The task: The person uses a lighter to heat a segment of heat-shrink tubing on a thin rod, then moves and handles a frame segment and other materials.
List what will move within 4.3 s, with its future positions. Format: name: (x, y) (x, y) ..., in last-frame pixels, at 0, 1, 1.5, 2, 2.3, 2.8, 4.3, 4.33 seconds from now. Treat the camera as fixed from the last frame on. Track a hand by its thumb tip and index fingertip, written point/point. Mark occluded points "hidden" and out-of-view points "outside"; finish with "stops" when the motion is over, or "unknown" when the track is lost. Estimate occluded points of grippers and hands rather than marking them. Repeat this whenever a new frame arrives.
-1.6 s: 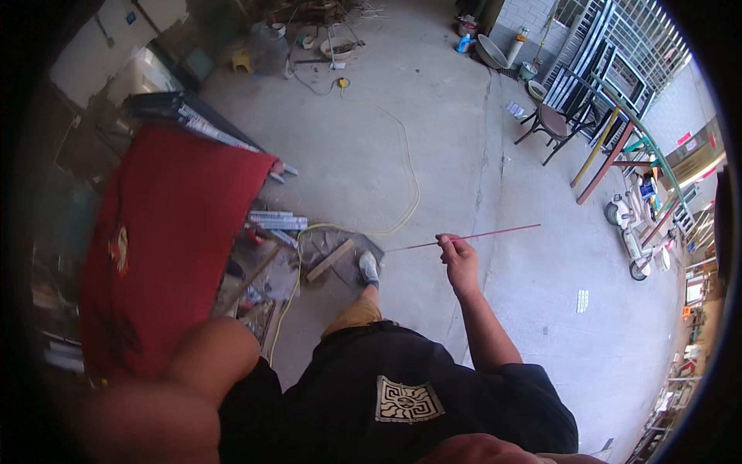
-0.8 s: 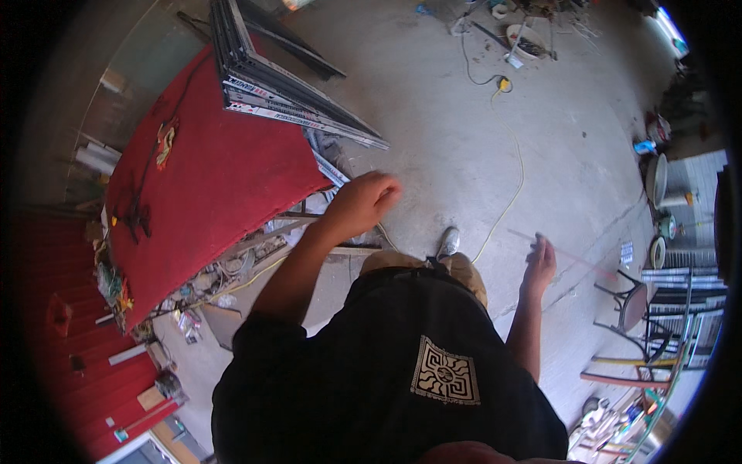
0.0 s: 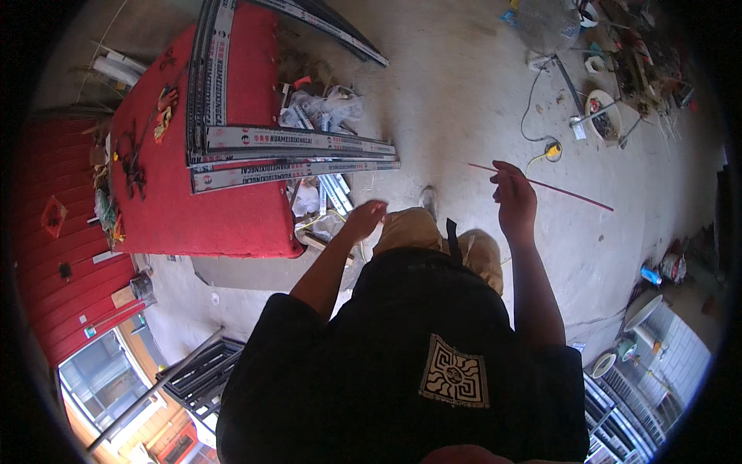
pink incense stick: (543, 184) (412, 15) outside outside outside outside outside outside
left hand: (383, 210)/(384, 208) (424, 186)/(428, 187) (382, 117)/(382, 117) (390, 99)/(393, 103) (393, 20)/(393, 27) outside outside outside
right hand: (503, 175)/(495, 167) (394, 19)/(386, 16) (350, 21)/(344, 23) outside outside outside outside outside

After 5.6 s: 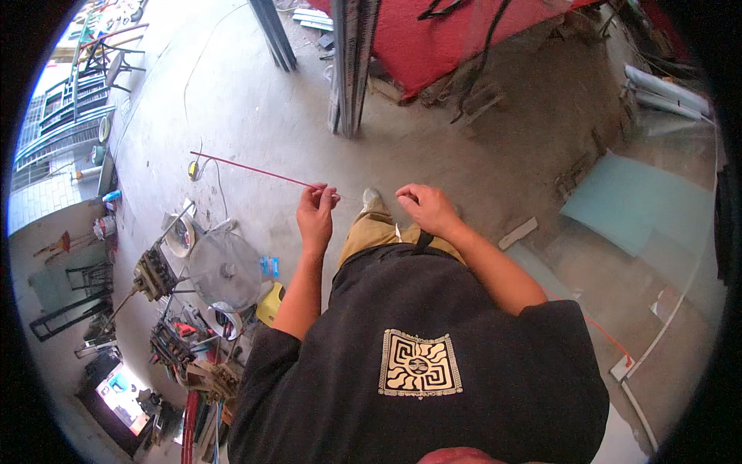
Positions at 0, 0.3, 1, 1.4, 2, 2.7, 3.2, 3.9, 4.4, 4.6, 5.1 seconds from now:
pink incense stick: (272, 175) (251, 166) (232, 156) (239, 103) (248, 57) (258, 54) (247, 46) (236, 71) (228, 89) (218, 116) (236, 122)
left hand: (328, 190)/(325, 186) (304, 172)/(302, 168) (287, 154)/(285, 153) (288, 116)/(289, 114) (293, 85)/(293, 84) (292, 78)/(293, 77) (294, 82)/(296, 79) (295, 87)/(298, 84) (279, 101)/(279, 99) (269, 114)/(269, 113) (268, 108)/(270, 106)
right hand: (403, 199)/(402, 195) (395, 192)/(396, 188) (394, 149)/(391, 140) (431, 167)/(434, 170) (408, 241)/(407, 250) (411, 228)/(412, 234) (407, 231)/(408, 235) (406, 244)/(406, 248) (431, 214)/(430, 217) (419, 173)/(422, 175) (299, 124)/(301, 133)

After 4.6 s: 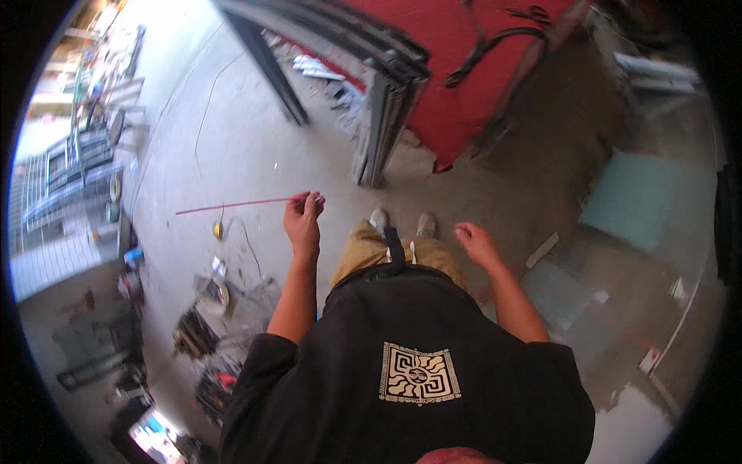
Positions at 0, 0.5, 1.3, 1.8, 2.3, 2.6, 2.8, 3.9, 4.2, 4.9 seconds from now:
pink incense stick: (257, 202) (272, 198) (304, 153) (319, 136) (339, 120) (358, 108) (364, 114) (373, 125) (383, 124) (376, 119)
left hand: (312, 195)/(309, 192) (304, 182)/(305, 179) (308, 144)/(312, 143) (322, 131)/(327, 130) (346, 161)/(351, 161) (360, 166)/(361, 165) stops
right hand: (459, 231)/(460, 229) (341, 199)/(343, 206) (337, 133)/(333, 137) (334, 127)/(332, 130) (353, 110)/(350, 113) (373, 96)/(371, 100) (379, 100)/(377, 102) (382, 113)/(380, 114) (389, 111)/(386, 113) (381, 103)/(380, 105)

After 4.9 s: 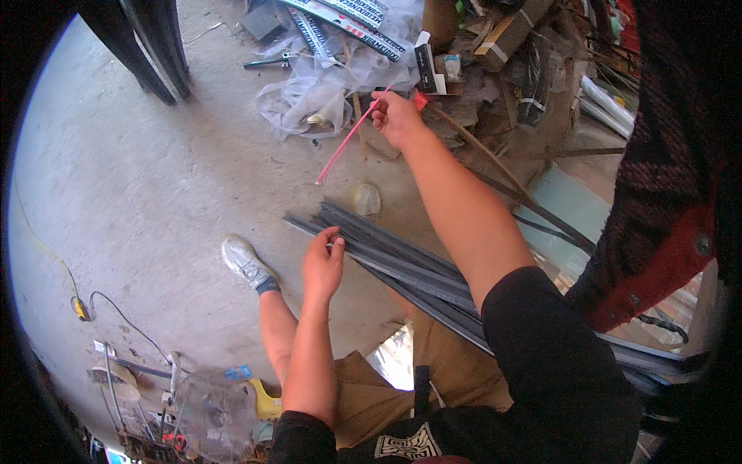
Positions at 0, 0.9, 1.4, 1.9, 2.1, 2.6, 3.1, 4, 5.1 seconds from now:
pink incense stick: (357, 125) (348, 129) (306, 142) (233, 218) (209, 236) (211, 239) (218, 249) (225, 303) (211, 431)
small black handle: (267, 63) (267, 63) (267, 63) (267, 63) (267, 63) (267, 63) (265, 65) (257, 132) hidden
left hand: (339, 241)/(335, 231) (338, 241)/(334, 231) (330, 231)/(322, 216) (248, 230)/(224, 214) (231, 242)/(204, 231) (227, 245)/(201, 235) (243, 250)/(216, 235) (245, 304)/(216, 292) (260, 421)/(216, 409)
right hand: (376, 93)/(372, 96) (372, 98)/(368, 99) (340, 109)/(334, 114) (249, 195)/(246, 200) (263, 194)/(257, 182) (287, 80)/(286, 69) (270, 94)/(273, 75) (271, 148)/(278, 128) (686, 191)/(678, 131)

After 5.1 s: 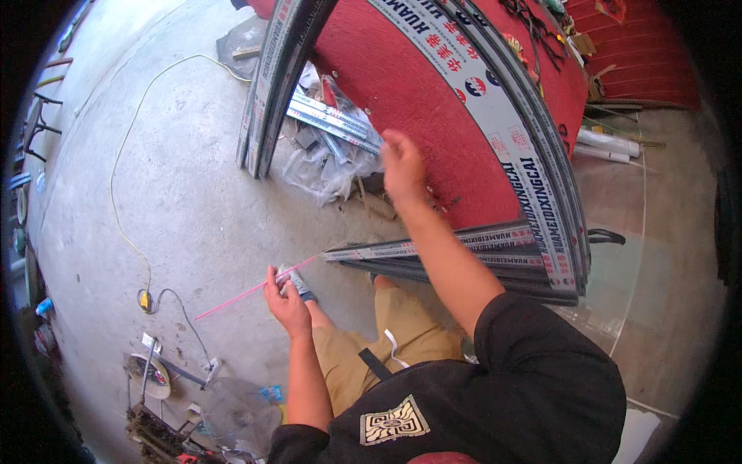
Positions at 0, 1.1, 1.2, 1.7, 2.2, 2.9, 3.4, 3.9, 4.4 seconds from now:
pink incense stick: (262, 285) (308, 239) (306, 237) (303, 225) (305, 222) (285, 247) (293, 245) (320, 204) (366, 177)
left hand: (289, 285)/(272, 268) (319, 245)/(302, 228) (319, 241)/(303, 224) (327, 229)/(314, 211) (325, 229)/(310, 210) (311, 247)/(292, 233) (310, 245)/(294, 234) (330, 250)/(320, 238) (353, 250)/(350, 242)
right hand: (385, 146)/(387, 135) (387, 263)/(384, 254) (390, 258)/(387, 250) (410, 243)/(407, 235) (409, 237)/(405, 229) (325, 242)/(326, 243) (308, 234)/(306, 238) (330, 197)/(327, 200) (376, 164)/(376, 167)

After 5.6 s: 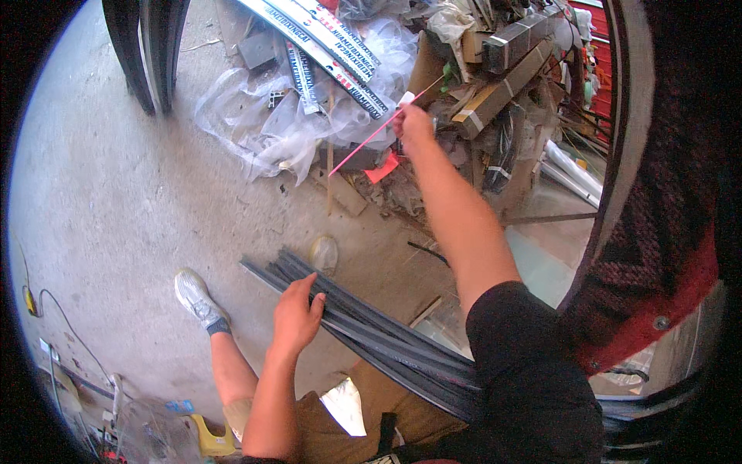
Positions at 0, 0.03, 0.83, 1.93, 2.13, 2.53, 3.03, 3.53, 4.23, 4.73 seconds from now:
pink incense stick: (385, 124) (387, 120) (407, 93) (407, 84) (403, 82) (405, 83) (408, 79) (408, 79) (408, 79) hidden
left hand: (320, 297)/(312, 277) (320, 298)/(312, 277) (324, 295)/(317, 276) (324, 294)/(316, 276) (324, 295)/(316, 276) (324, 295)/(315, 276) (323, 294)/(315, 275) (294, 295)/(290, 277) (219, 436)/(211, 423) (277, 461)/(266, 452)
right hand: (403, 104)/(397, 108) (407, 99)/(401, 103) (424, 76)/(422, 81) (430, 70)/(426, 75) (425, 70)/(420, 76) (431, 68)/(418, 80) (438, 80)/(417, 92) (425, 124)/(409, 143) (274, 428)/(283, 424) (416, 407)/(413, 405)

